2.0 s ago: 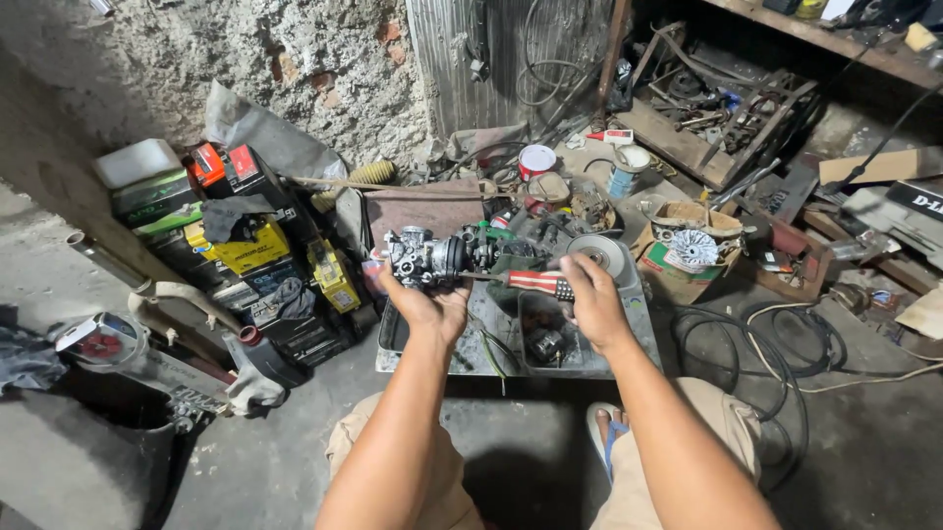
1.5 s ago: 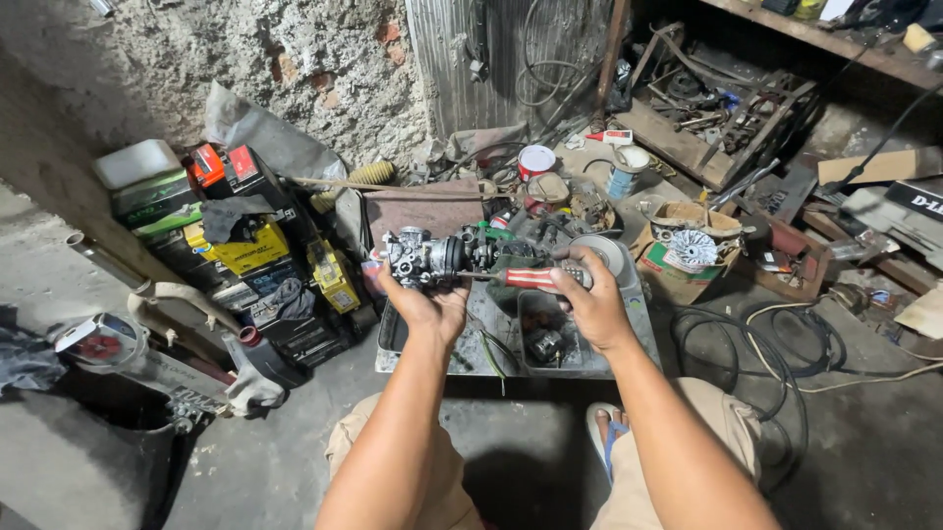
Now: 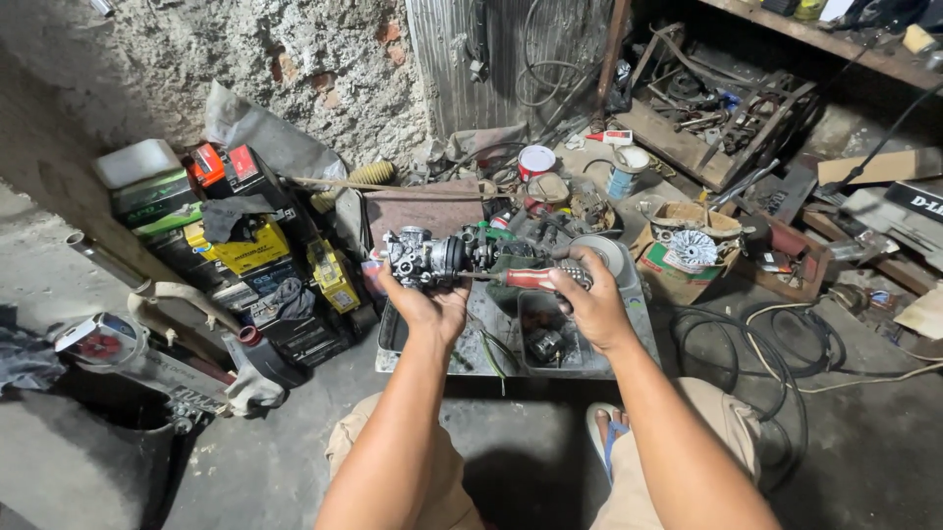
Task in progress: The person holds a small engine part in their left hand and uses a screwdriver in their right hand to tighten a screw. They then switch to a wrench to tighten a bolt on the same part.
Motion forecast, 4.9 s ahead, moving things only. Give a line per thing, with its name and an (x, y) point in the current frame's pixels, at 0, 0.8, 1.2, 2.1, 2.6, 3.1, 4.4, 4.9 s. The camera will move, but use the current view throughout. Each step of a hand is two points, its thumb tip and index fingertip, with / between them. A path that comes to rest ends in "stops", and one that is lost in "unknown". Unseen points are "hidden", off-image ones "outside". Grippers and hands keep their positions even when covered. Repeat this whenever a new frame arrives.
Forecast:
right hand: (550, 269)/(553, 256) (553, 268)/(558, 255) (542, 278)/(552, 271) (560, 261)/(553, 270) (557, 263)/(554, 258) (574, 253)/(554, 258) (554, 264)/(557, 260) (562, 257)/(556, 261)

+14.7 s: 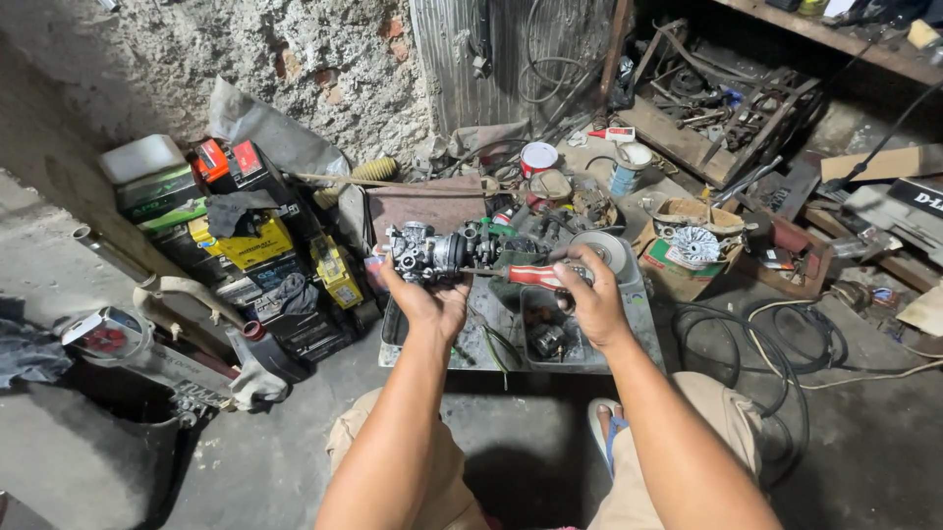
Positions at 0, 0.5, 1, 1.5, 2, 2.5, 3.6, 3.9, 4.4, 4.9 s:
right hand: (557, 262)/(554, 255) (562, 258)/(558, 252) (569, 254)/(552, 262) (564, 259)/(554, 262) (576, 254)/(554, 263) (569, 255)/(551, 263) (555, 262)/(558, 249) (562, 257)/(556, 260) (565, 257)/(560, 248) (558, 261)/(563, 247)

